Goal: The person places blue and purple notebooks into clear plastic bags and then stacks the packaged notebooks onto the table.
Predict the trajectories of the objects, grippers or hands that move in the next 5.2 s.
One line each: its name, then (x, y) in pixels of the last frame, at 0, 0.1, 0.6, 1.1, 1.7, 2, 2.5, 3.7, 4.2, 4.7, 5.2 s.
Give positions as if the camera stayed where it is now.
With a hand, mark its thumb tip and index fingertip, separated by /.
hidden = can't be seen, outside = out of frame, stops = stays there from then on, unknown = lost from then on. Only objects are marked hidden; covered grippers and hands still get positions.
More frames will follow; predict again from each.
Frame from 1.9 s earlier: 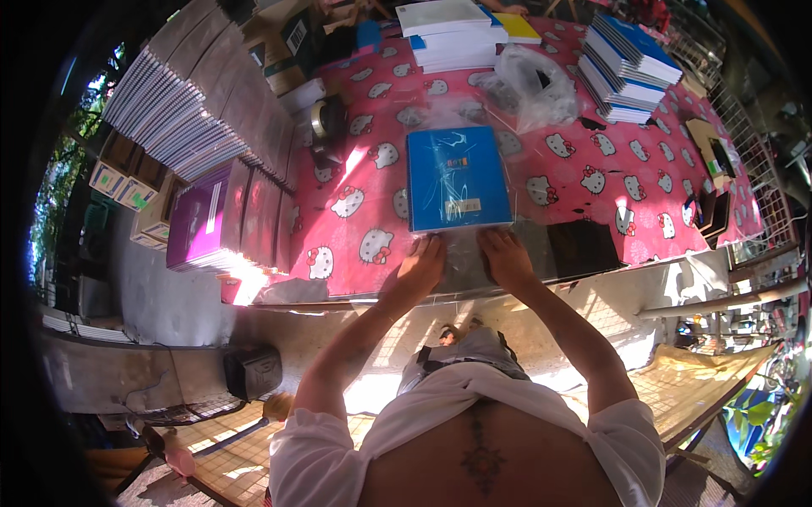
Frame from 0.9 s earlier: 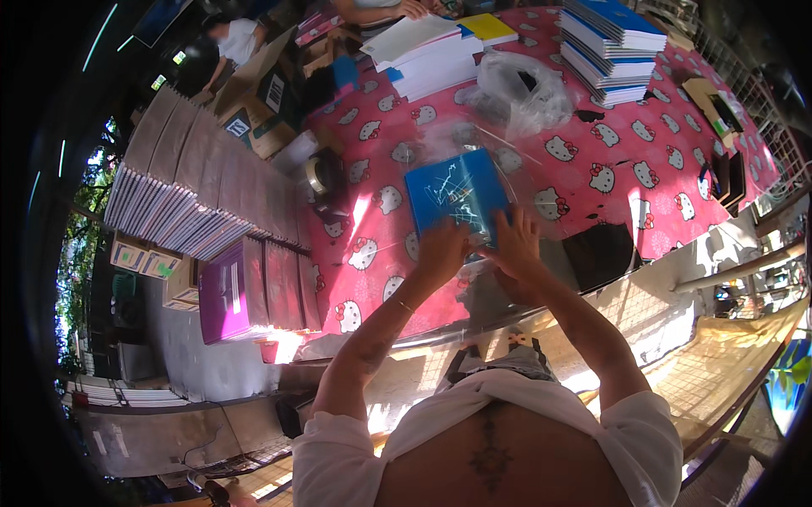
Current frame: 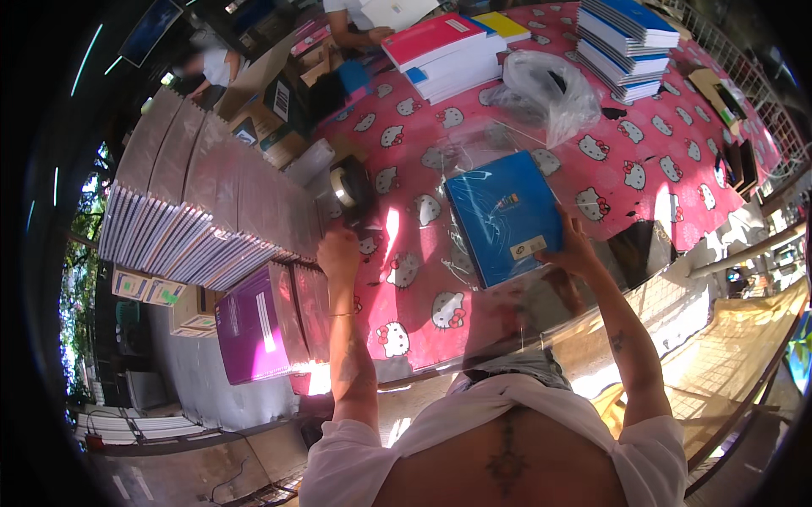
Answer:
stack of spiral notebooks with blue and purple covers: (506, 217) (501, 218) (498, 218) (491, 212) (417, 262) (441, 229) (490, 226) (483, 227) stops
clear plastic wrapper: (497, 213) (495, 213) (497, 206) (480, 175) (419, 253) (428, 211) (474, 188) (466, 194) (489, 185) (485, 196) (484, 180)
left hand: (358, 229)/(356, 231) (443, 231)/(441, 230) (495, 246)/(478, 224) (451, 225)/(420, 192) (452, 313)/(398, 317) (425, 277)/(382, 241) (368, 220)/(357, 202) (382, 187)/(385, 166) (431, 173)/(436, 168) (485, 199)/(486, 175) (462, 182)/(459, 165)
right hand: (538, 255)/(559, 199) (534, 260)/(555, 203) (529, 261)/(547, 202) (549, 205)/(548, 162) (453, 228)/(434, 191) (488, 211)/(482, 157) (554, 167)/(552, 131) (401, 236)/(395, 199) (577, 193)/(586, 140) (529, 258)/(494, 217) (466, 145)/(454, 134)

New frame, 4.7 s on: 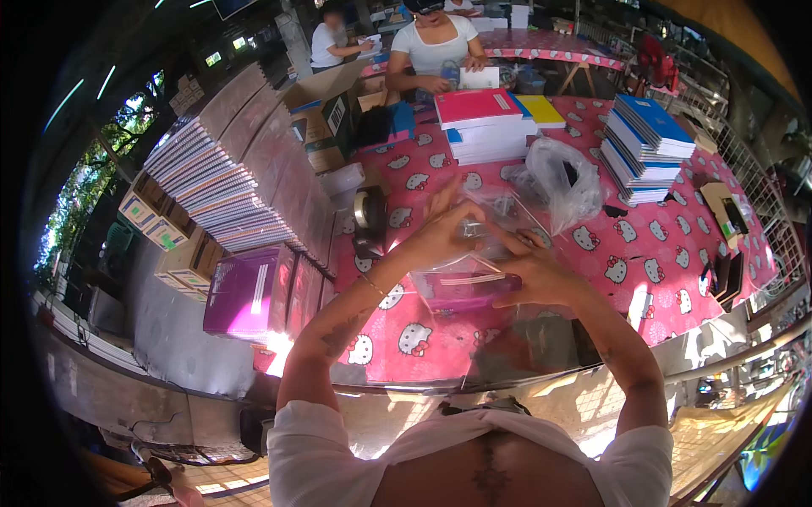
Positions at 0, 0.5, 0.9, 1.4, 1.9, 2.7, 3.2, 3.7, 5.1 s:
stack of spiral notebooks with blue and purple covers: (467, 279) (467, 279) (467, 279) (467, 279) (467, 279) (467, 279) (467, 279) (470, 266) (241, 278)
clear plastic wrapper: (480, 247) (481, 233) (467, 237) (468, 254) (472, 240) (450, 236) (472, 244) (469, 257) (241, 278)
left hand: (480, 250)/(487, 232) (462, 225)/(465, 214) (432, 241)/(443, 213) (442, 264)/(444, 248) (468, 218)/(473, 217) (349, 254)/(343, 260) (454, 233)/(452, 233) (425, 302)/(433, 264) (318, 221)/(297, 217)
right hand: (499, 306)/(481, 265) (478, 204)/(473, 193) (502, 240)/(477, 212) (489, 268)/(498, 255) (494, 238)/(490, 219) (493, 233)/(490, 218) (491, 240)/(489, 218) (516, 299)/(525, 250) (698, 163)/(683, 178)

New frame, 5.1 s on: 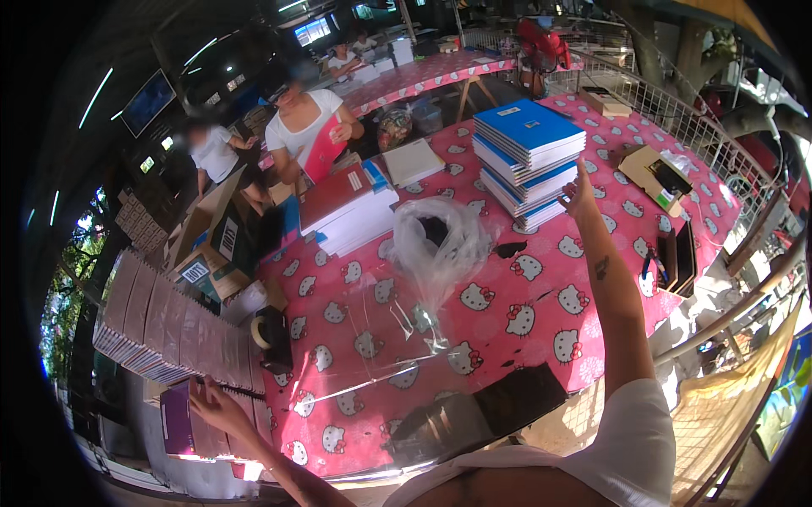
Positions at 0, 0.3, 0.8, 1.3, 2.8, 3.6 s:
stack of spiral notebooks with blue cover: (529, 131) (528, 132) (446, 188) (401, 416) (361, 420) (373, 368)
left hand: (203, 381)/(193, 377) (311, 312)/(294, 302) (381, 260)/(315, 204) (380, 441)/(363, 408) (337, 445)/(306, 423) (346, 378)/(339, 386)
right hand: (582, 155)/(577, 175) (559, 119)/(571, 133) (427, 147)/(408, 107) (363, 449)/(329, 412) (457, 401)/(448, 355) (409, 348)/(419, 351)

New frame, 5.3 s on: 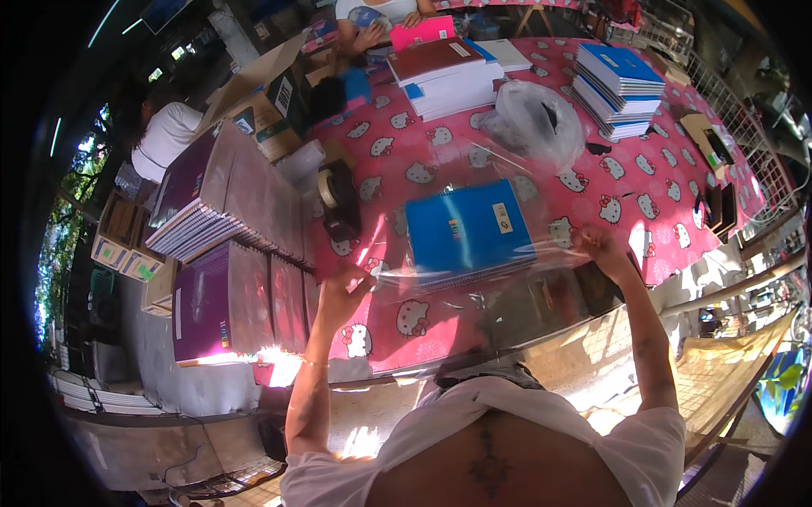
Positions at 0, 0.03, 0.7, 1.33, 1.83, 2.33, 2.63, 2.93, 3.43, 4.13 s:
clear plastic wrapper: (472, 260) (468, 258) (466, 235) (455, 234) (475, 198) (482, 192) (479, 189) (472, 184) (476, 178) (467, 210)
left hand: (370, 284)/(371, 281) (368, 268)/(371, 264) (396, 237)/(399, 243) (379, 210)/(378, 216) (436, 158)/(435, 155) (453, 155)/(457, 146) (448, 152)/(455, 141) (443, 145)/(440, 132) (454, 158)/(455, 144) (459, 237)/(459, 231)
right hand: (567, 247)/(565, 245) (571, 229)/(567, 229) (531, 222)/(520, 234) (487, 267)/(490, 237) (459, 285)/(459, 252) (461, 290)/(458, 255) (463, 290)/(457, 255) (461, 291)/(454, 255) (461, 286)/(455, 253) (456, 270)/(458, 243)

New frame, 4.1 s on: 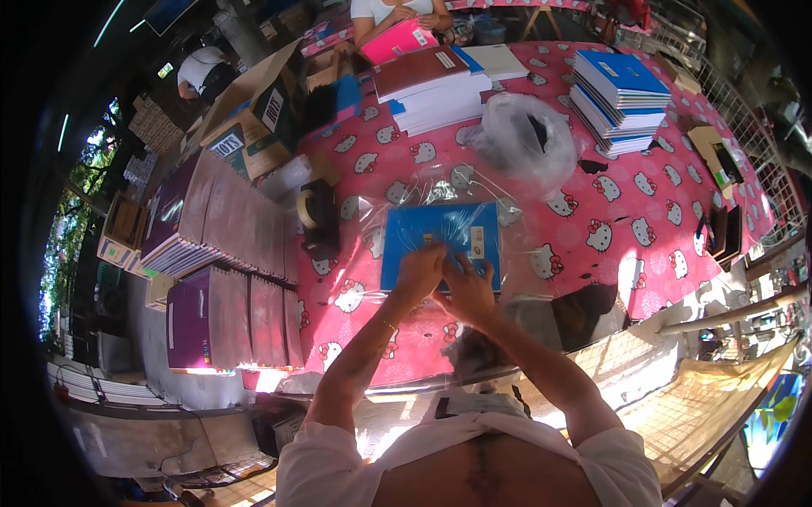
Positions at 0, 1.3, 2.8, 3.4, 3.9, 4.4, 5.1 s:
stack of spiral notebooks with blue cover: (441, 247) (441, 247) (441, 248) (450, 269) stops
clear plastic wrapper: (441, 238) (436, 245) (441, 244) (458, 262) (469, 282) (456, 297) (457, 296)
left hand: (441, 259)/(442, 252) (313, 244)/(306, 241) (446, 279)/(435, 287) (428, 288)/(416, 266) (465, 348)/(434, 312) (454, 360)/(441, 326) (416, 326)/(398, 312)
right hand: (436, 292)/(439, 266) (464, 303)/(462, 263) (445, 224)/(440, 207) (501, 259)/(495, 249) (526, 314)/(532, 278) (491, 337)/(489, 319) (500, 312)/(512, 293)

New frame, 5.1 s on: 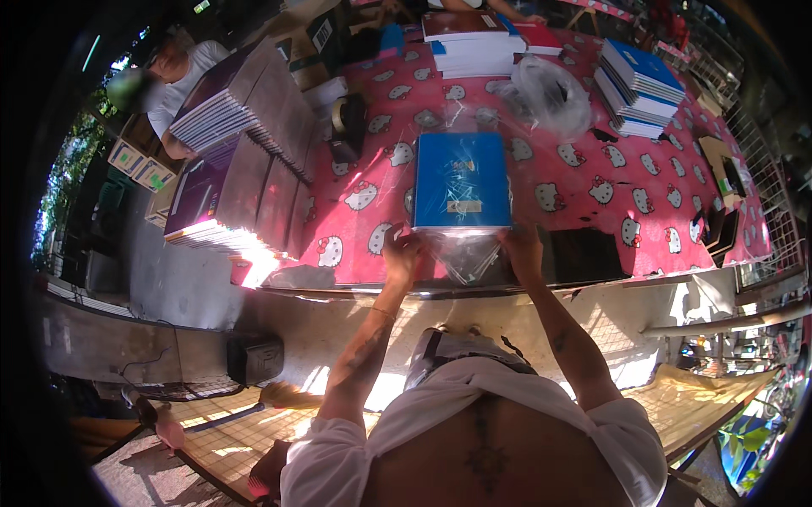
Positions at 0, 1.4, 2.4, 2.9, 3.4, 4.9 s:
clear plastic wrapper: (462, 213) (469, 202) (461, 201) (463, 192) (464, 174) (458, 171)
left hand: (418, 235)/(402, 224) (446, 212)/(437, 199) (440, 253)/(447, 236) (457, 243)/(462, 236) (456, 210)/(460, 207) (462, 220)/(458, 205)
right hand: (500, 234)/(513, 221) (481, 263)/(473, 246) (482, 254)/(476, 240) (479, 258)/(481, 239) (464, 222)/(468, 209) (472, 226)/(508, 184)

